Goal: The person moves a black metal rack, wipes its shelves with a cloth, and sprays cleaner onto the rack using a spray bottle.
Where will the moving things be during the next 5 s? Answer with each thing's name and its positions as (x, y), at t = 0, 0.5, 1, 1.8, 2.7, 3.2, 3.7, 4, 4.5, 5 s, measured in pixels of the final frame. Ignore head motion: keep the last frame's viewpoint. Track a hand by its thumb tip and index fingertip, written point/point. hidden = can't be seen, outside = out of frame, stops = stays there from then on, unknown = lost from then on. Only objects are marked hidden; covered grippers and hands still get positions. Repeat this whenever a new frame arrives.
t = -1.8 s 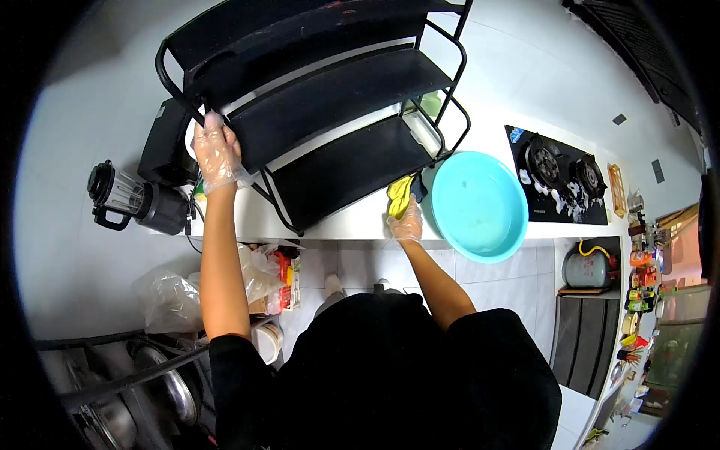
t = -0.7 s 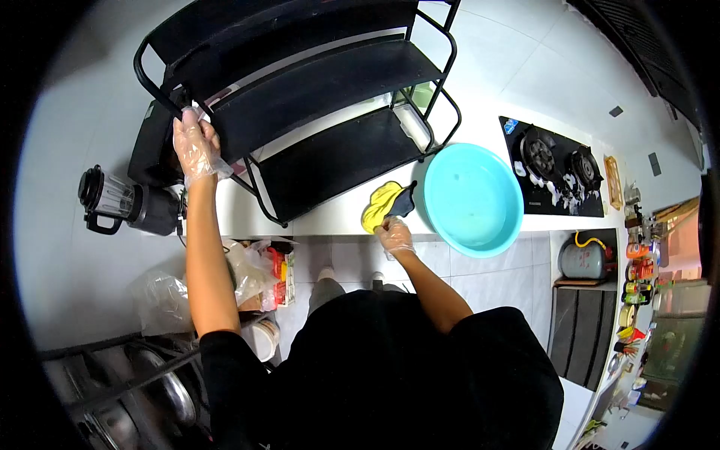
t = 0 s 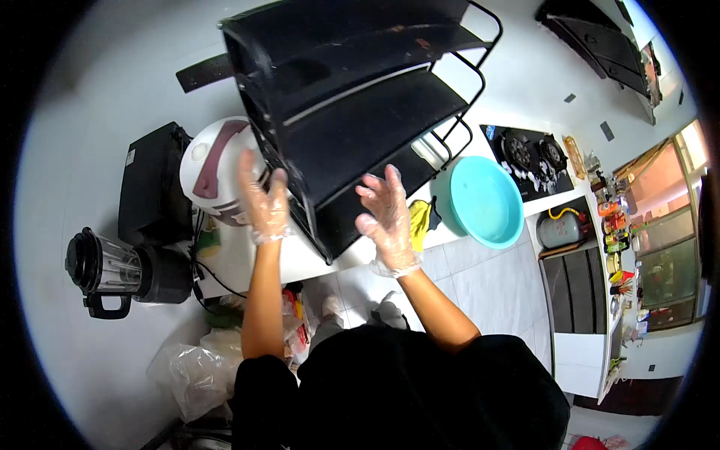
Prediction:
black three-tier metal rack: (366, 124) (383, 119) (429, 132) (452, 131) (478, 113) stops
left hand: (281, 170)/(246, 152) (287, 158)/(268, 148) (305, 178)/(290, 163) (340, 173)/(316, 148) (289, 188)/(266, 178) (579, 279)/(581, 275) (592, 268)/(593, 266) (599, 259)/(599, 258) (607, 233)/(606, 232) (600, 208)/(597, 208)
right hand: (359, 220)/(390, 169) (369, 159)/(401, 150) (394, 163)/(425, 157) (455, 164)/(451, 164) (404, 169)/(419, 157) (569, 273)/(567, 265) (594, 278)/(592, 276) (608, 270)/(607, 268) (613, 248)/(612, 247) (619, 216)/(621, 217)

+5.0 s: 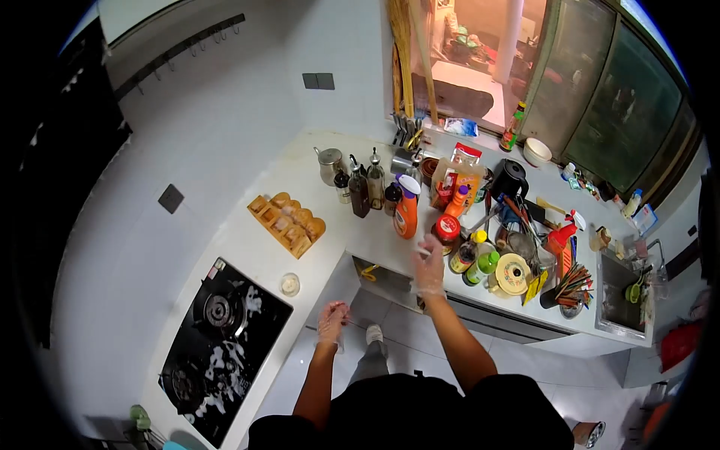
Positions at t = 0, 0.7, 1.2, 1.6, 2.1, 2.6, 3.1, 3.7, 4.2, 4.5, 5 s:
orange spray bottle with white and purple trigger: (405, 211) (404, 208) (400, 221) (388, 229) (388, 256) (354, 345) outside outside outside hidden hidden
left hand: (343, 308)/(343, 305) (322, 260)/(323, 260) (319, 265)/(318, 264) (325, 276)/(323, 275) (338, 325)/(337, 325) (330, 364)/(335, 359) outside outside unknown
right hand: (411, 255)/(427, 238) (403, 197)/(420, 187) (392, 213)/(395, 196) (380, 222)/(384, 206) (381, 249)/(386, 233) (344, 347)/(335, 332) outside outside unknown

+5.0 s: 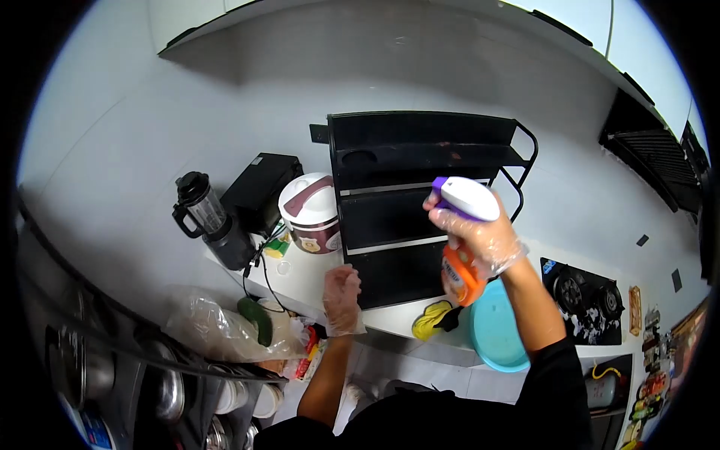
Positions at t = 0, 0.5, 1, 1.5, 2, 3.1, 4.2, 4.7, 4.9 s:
black three-tier metal rack: (407, 214) (407, 214) (413, 214) (418, 217) stops
orange spray bottle with white and purple trigger: (462, 253) (455, 202) (420, 184) (405, 193) (443, 217) (503, 229) (493, 285) (494, 295) (478, 310)
left hand: (353, 276)/(349, 269) (348, 218)/(322, 201) (346, 209)/(323, 171) (346, 214)/(327, 174) (347, 213)/(329, 176) (347, 214)/(328, 176) (351, 209)/(330, 188) (367, 293)/(344, 280) (406, 309)/(384, 292)
right hand: (431, 213)/(434, 207) (428, 164)/(431, 159) (384, 147)/(399, 145) (387, 155)/(401, 157) (414, 172)/(424, 168) (494, 167)/(500, 168) (504, 228)/(508, 225) (502, 238)/(503, 243) (473, 251)/(476, 258)

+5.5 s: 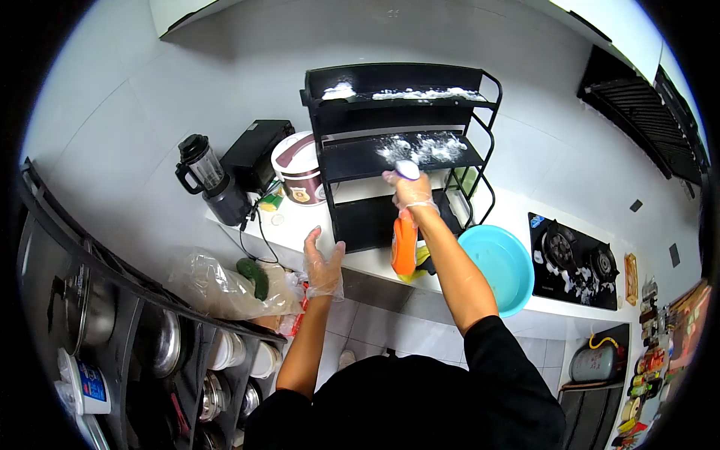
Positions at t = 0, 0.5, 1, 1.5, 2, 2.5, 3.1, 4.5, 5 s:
orange spray bottle with white and purple trigger: (405, 231) (366, 246) (370, 298) (382, 301) (389, 298) (412, 297) (389, 299) (398, 301) (408, 299)
left hand: (342, 245)/(319, 230) (324, 255)/(303, 240) (324, 278)/(310, 266) (331, 278)/(318, 266) (341, 278)/(329, 266) (346, 279)/(334, 267) (347, 282)/(333, 268) (352, 287)/(339, 275) (362, 288)/(350, 278)
right hand: (385, 176)/(393, 183) (351, 195)/(358, 201) (350, 262)/(357, 255) (364, 263)/(373, 260) (370, 268)/(378, 261) (404, 257)/(413, 253) (368, 269)/(372, 262) (382, 265)/(391, 262) (393, 269)/(399, 261)

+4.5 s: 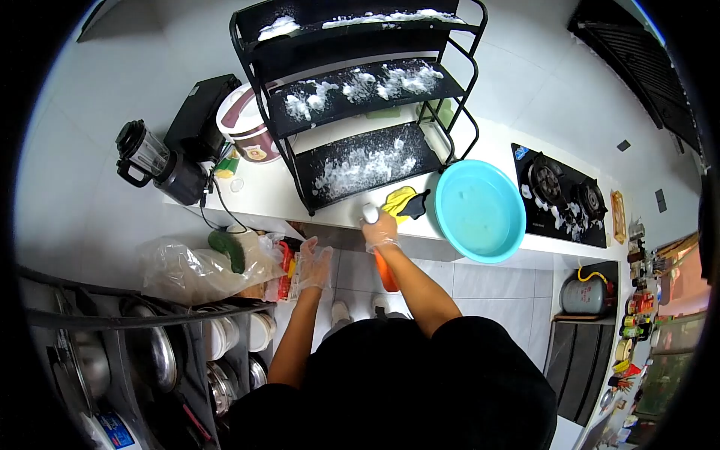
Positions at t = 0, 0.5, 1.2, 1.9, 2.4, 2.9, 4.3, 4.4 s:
orange spray bottle with white and purple trigger: (382, 259) (394, 257) (431, 227) (444, 194) (450, 191) (463, 195) (408, 253) (402, 254)
left hand: (329, 251)/(313, 238) (340, 250)/(326, 239) (375, 247)/(359, 235) (354, 249)/(341, 242) (350, 255)/(339, 249) (361, 255)/(350, 247) (341, 261)/(325, 255) (328, 249)/(315, 242)
right hand: (359, 220)/(368, 214) (372, 224)/(377, 213) (448, 184)/(449, 180) (463, 150)/(463, 151) (471, 150)/(472, 149) (486, 155)/(488, 154) (383, 217)/(385, 213) (377, 220)/(377, 213)

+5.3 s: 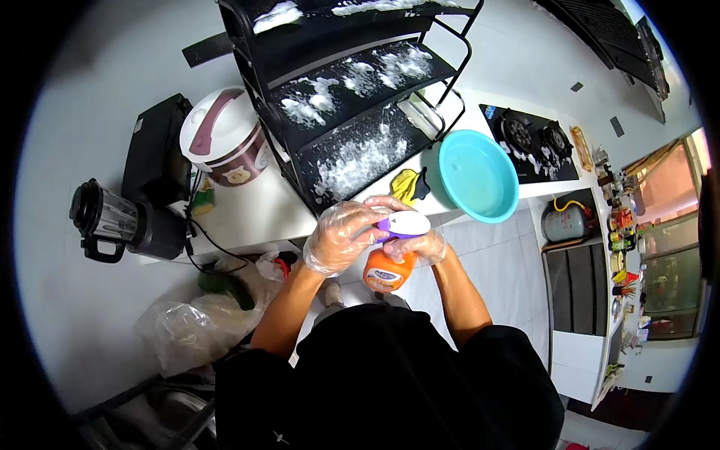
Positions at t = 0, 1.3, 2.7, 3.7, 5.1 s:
orange spray bottle with white and purple trigger: (391, 259) (401, 247) (406, 260) (400, 237) (409, 267)
left hand: (380, 233)/(382, 217) (321, 227)/(319, 212) (387, 202)/(390, 195) (336, 224)/(341, 224) (353, 237)/(356, 237)
right hand: (392, 252)/(372, 203) (404, 206)/(407, 204) (407, 221)/(408, 206) (401, 189)/(403, 192) (403, 223)/(408, 219)

